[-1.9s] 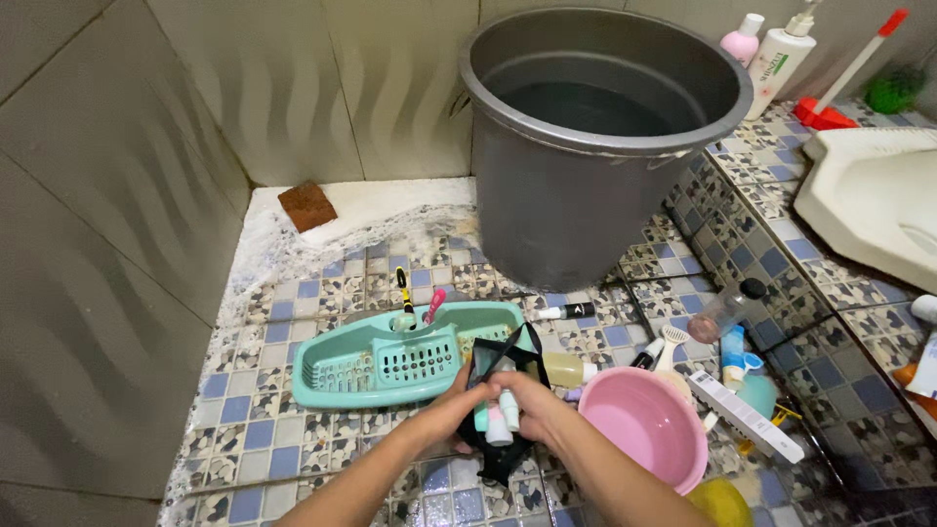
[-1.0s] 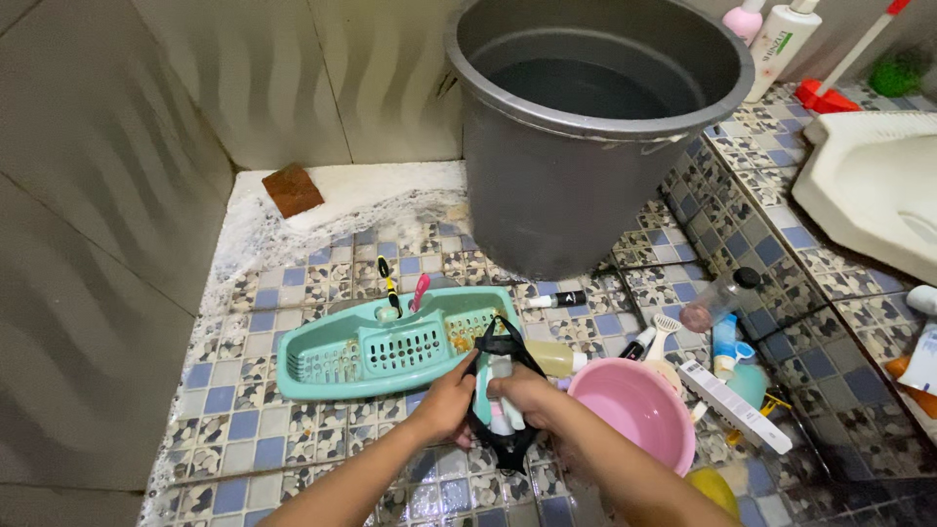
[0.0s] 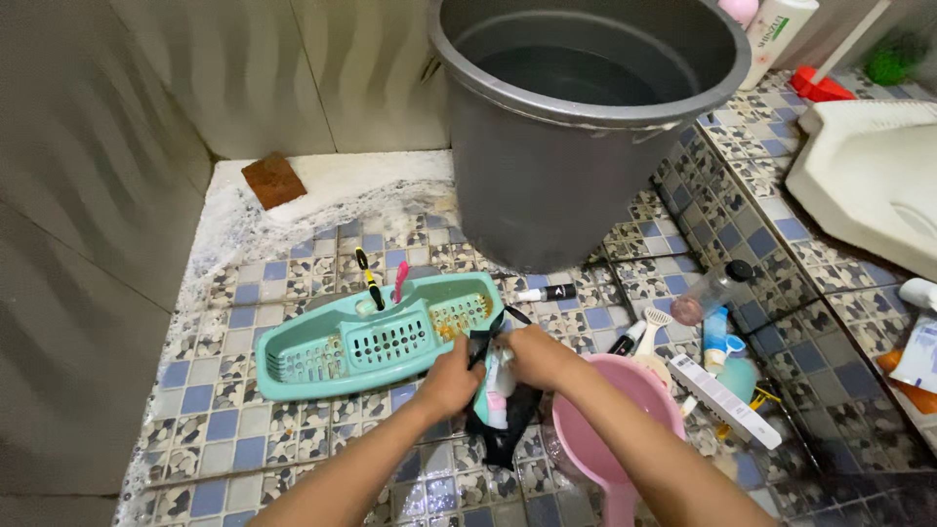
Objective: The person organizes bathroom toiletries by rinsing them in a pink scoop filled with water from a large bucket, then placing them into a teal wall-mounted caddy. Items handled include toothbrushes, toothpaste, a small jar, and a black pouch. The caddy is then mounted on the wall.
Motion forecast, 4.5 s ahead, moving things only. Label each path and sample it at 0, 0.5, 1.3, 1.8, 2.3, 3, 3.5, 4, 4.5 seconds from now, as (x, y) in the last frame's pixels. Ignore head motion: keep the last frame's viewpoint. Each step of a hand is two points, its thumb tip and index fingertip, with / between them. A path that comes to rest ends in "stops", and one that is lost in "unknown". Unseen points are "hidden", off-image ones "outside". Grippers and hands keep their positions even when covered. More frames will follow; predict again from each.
black mesh pouch: (499, 398) (491, 385) (492, 381) (489, 375) (492, 389) (498, 384) (494, 382) (512, 372) (528, 367)
bunch of small pastel toiletry bottles: (495, 389) (493, 381) (518, 368) stops
black spray bottle with white cap: (548, 294) (548, 294) (539, 307) (538, 293) (485, 362) hidden hidden (517, 373) (517, 373)
clear bottle with purple cap: hidden hidden (555, 378) (555, 378) hidden hidden (554, 384) (568, 375) (603, 381)
pink water scoop: (616, 419) (616, 419) (616, 419) (616, 419) (616, 419) (612, 432) (636, 504) stops
left hand: (483, 363)/(470, 346) (477, 354)/(461, 353) (480, 352)/(464, 364) (474, 355)/(463, 370) (475, 347)/(475, 359) (488, 346)/(489, 327) (487, 348)/(490, 319) (486, 374)/(483, 351) (597, 381)/(593, 366)
right hand: (510, 367)/(496, 350) (499, 376)/(493, 348) (554, 311)/(546, 302) (534, 296)/(538, 293) (478, 348)/(493, 357) (558, 359)/(557, 360) (573, 408)/(572, 400) (572, 387)/(570, 373) (609, 382)/(597, 370)

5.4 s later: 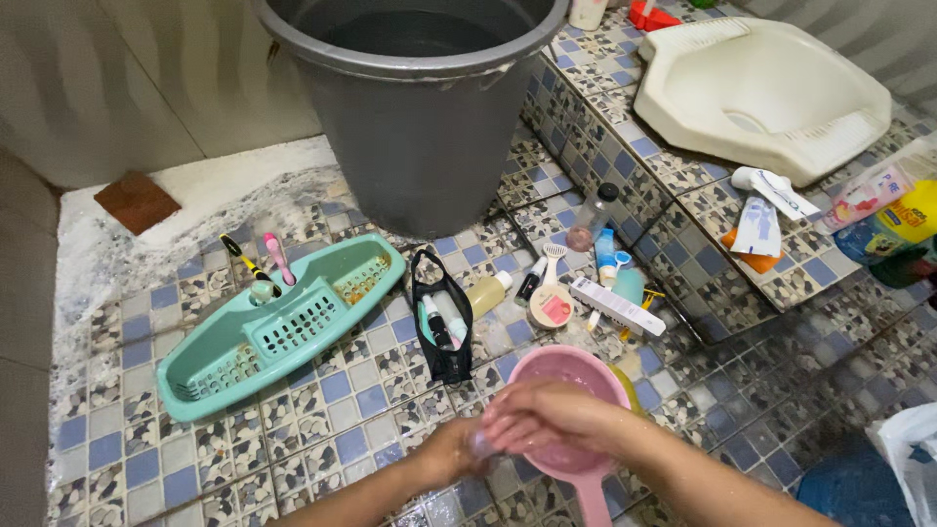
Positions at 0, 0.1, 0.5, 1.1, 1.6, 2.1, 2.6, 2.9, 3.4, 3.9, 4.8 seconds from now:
black mesh pouch: (441, 319) (441, 319) (441, 319) (441, 319) (450, 339) (447, 323) (450, 322) (437, 310) stops
clear bottle with purple cap: (480, 444) (483, 452) (484, 454) (466, 340) (444, 303) (451, 315) (454, 323) (446, 310) stops
yellowish bottle with white cap: (488, 294) (488, 294) (488, 294) (488, 294) (488, 294) (488, 294) (488, 299) (493, 304) (466, 384) (464, 430) (469, 431)
left hand: (491, 460)/(497, 444) (489, 482)/(497, 462) (488, 482)/(496, 463) (476, 374)/(468, 346) (448, 325)/(444, 293) (447, 321)/(443, 286) (441, 304)/(446, 296) (497, 344)/(483, 291) (489, 399)/(489, 365) (476, 463)/(488, 428) (473, 458)/(487, 429)
right hand: (512, 403)/(496, 416) (536, 401)/(525, 404) (517, 398)/(509, 422) (477, 338)/(460, 313) (441, 307)/(446, 281) (517, 274)/(496, 259) (515, 305)/(495, 287) (522, 326)/(520, 299) (537, 376)/(535, 408) (505, 400)/(478, 428) (470, 409)/(454, 407)

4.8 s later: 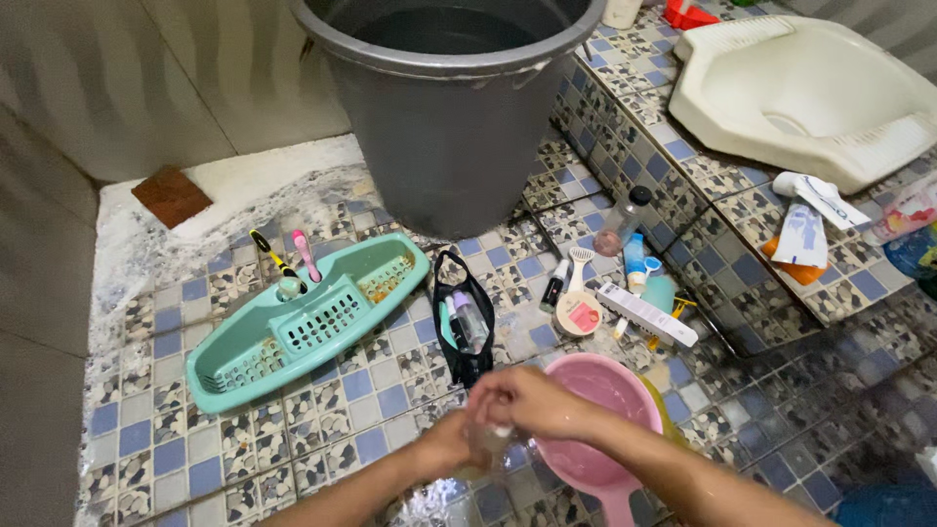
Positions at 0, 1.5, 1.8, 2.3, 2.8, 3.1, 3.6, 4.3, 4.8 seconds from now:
yellowish bottle with white cap: (488, 439) (453, 324) (452, 315) stops
black spray bottle with white cap: (555, 287) (555, 287) (555, 287) (555, 287) (545, 289) (546, 277) (484, 390) (482, 450) (493, 428)
left hand: (490, 465)/(504, 435) (444, 328)/(414, 318) (457, 342)/(443, 343) (500, 276)/(494, 269) (555, 307)/(533, 298) (556, 298)/(535, 302) (486, 427)/(489, 395) (509, 440)/(514, 432) (516, 439)/(515, 437)
right hand: (488, 416)/(472, 413) (466, 360)/(467, 324) (465, 348)/(471, 334) (549, 251)/(547, 251) (550, 282)/(546, 274) (555, 276)/(545, 271) (567, 408)/(555, 423) (506, 408)/(494, 423) (550, 382)/(539, 399)

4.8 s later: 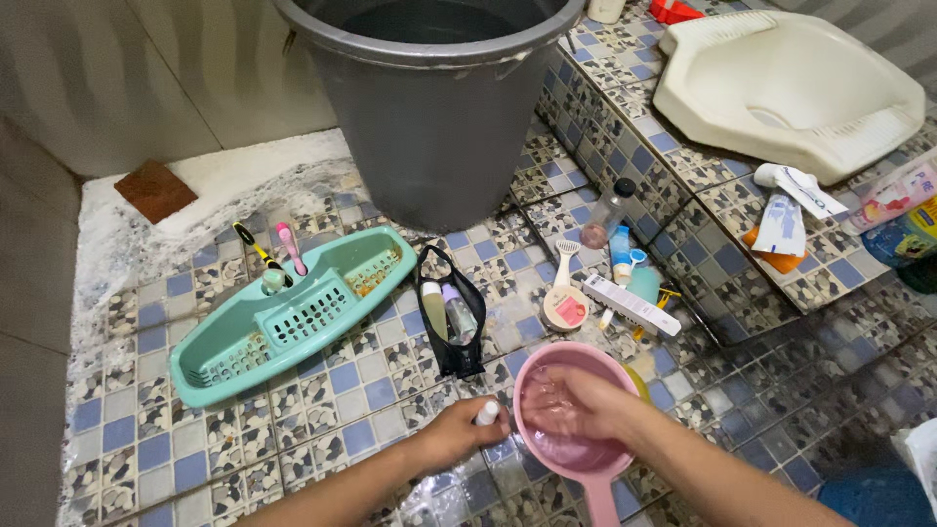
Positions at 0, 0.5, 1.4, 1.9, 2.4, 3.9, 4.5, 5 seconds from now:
black spray bottle with white cap: (485, 420) (486, 407) (452, 294) (463, 303) (464, 305) stops
left hand: (507, 431)/(506, 429) (502, 429)/(501, 424) (465, 303)/(446, 283) (477, 321)/(471, 298) (474, 323)/(460, 295) (553, 259)/(548, 261) (566, 284)/(562, 281) (585, 277)/(583, 269)
right hand: (541, 374)/(530, 390) (496, 396)/(478, 386) (464, 290)/(453, 267) (477, 312)/(468, 293) (480, 309)/(474, 300) (627, 264)/(623, 265) (597, 276)/(628, 276) (635, 273)/(652, 278)

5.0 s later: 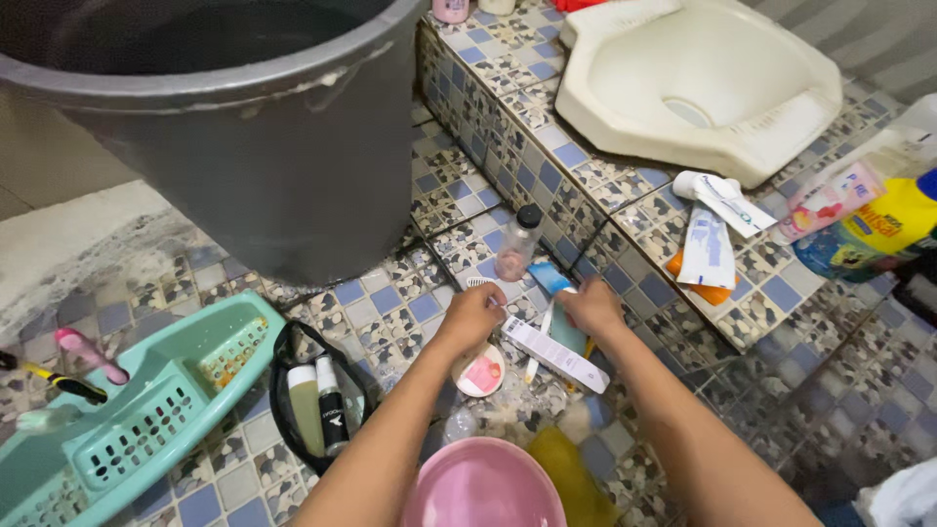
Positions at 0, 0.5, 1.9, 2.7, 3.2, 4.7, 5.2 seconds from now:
blue tube with white cap: (553, 281) (526, 278) (42, 499) outside outside stops
white toothbrush with blue head: (542, 337) (542, 337) hidden hidden hidden (530, 317) (508, 304)
left hand: (502, 314)/(500, 304) (518, 315)/(511, 261) outside outside (224, 373)/(215, 354) (535, 320)/(534, 327) (505, 297)/(513, 291)
right hand: (559, 297)/(579, 299) (566, 237)/(569, 252) (135, 466)/(120, 451) (118, 495)/(105, 500) (242, 346)/(224, 356) (515, 344)/(528, 334) (498, 325)/(491, 311)

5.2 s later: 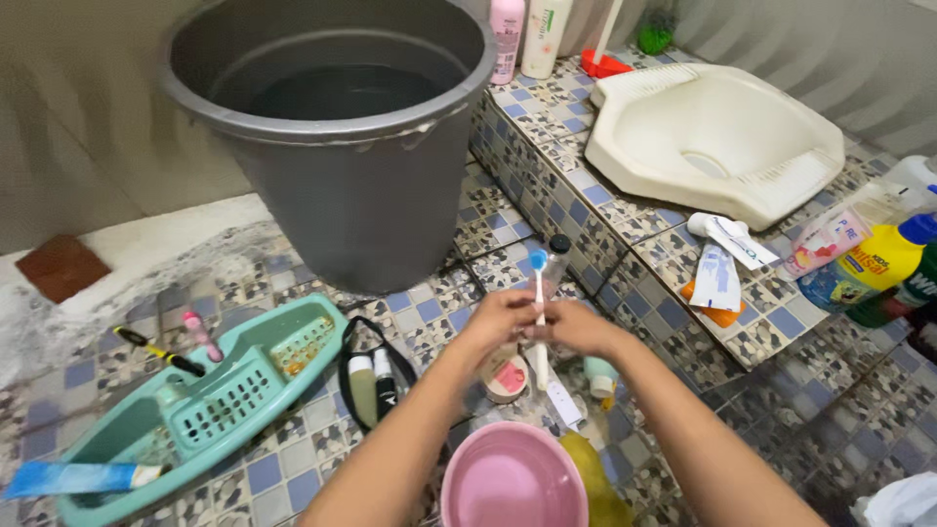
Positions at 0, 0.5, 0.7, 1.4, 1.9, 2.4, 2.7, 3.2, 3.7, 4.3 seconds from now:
white toothbrush with blue head: (540, 318) (382, 295) (250, 348) (120, 440) (114, 447) (97, 456) stops
long white box: (558, 392) (558, 392) (558, 392) (558, 392) (558, 392) (558, 392) (558, 392) (558, 392) (558, 392) (548, 371)
left hand: (538, 310)/(546, 306) (379, 290)/(378, 285) (240, 343)/(243, 339) (105, 430)/(102, 435) (78, 450)/(73, 463) (151, 455)/(125, 458) (279, 402)/(265, 393) (462, 335)/(462, 325) (551, 350)/(555, 345) (528, 357)/(533, 348)
right hand: (531, 336)/(525, 324) (391, 307)/(384, 304) (263, 365)/(261, 354) (191, 435)/(179, 423) (183, 455)/(170, 448) (193, 448)/(186, 448) (288, 390)/(276, 398) (524, 315)/(512, 316) (585, 373)/(582, 374) (551, 406)/(566, 392)

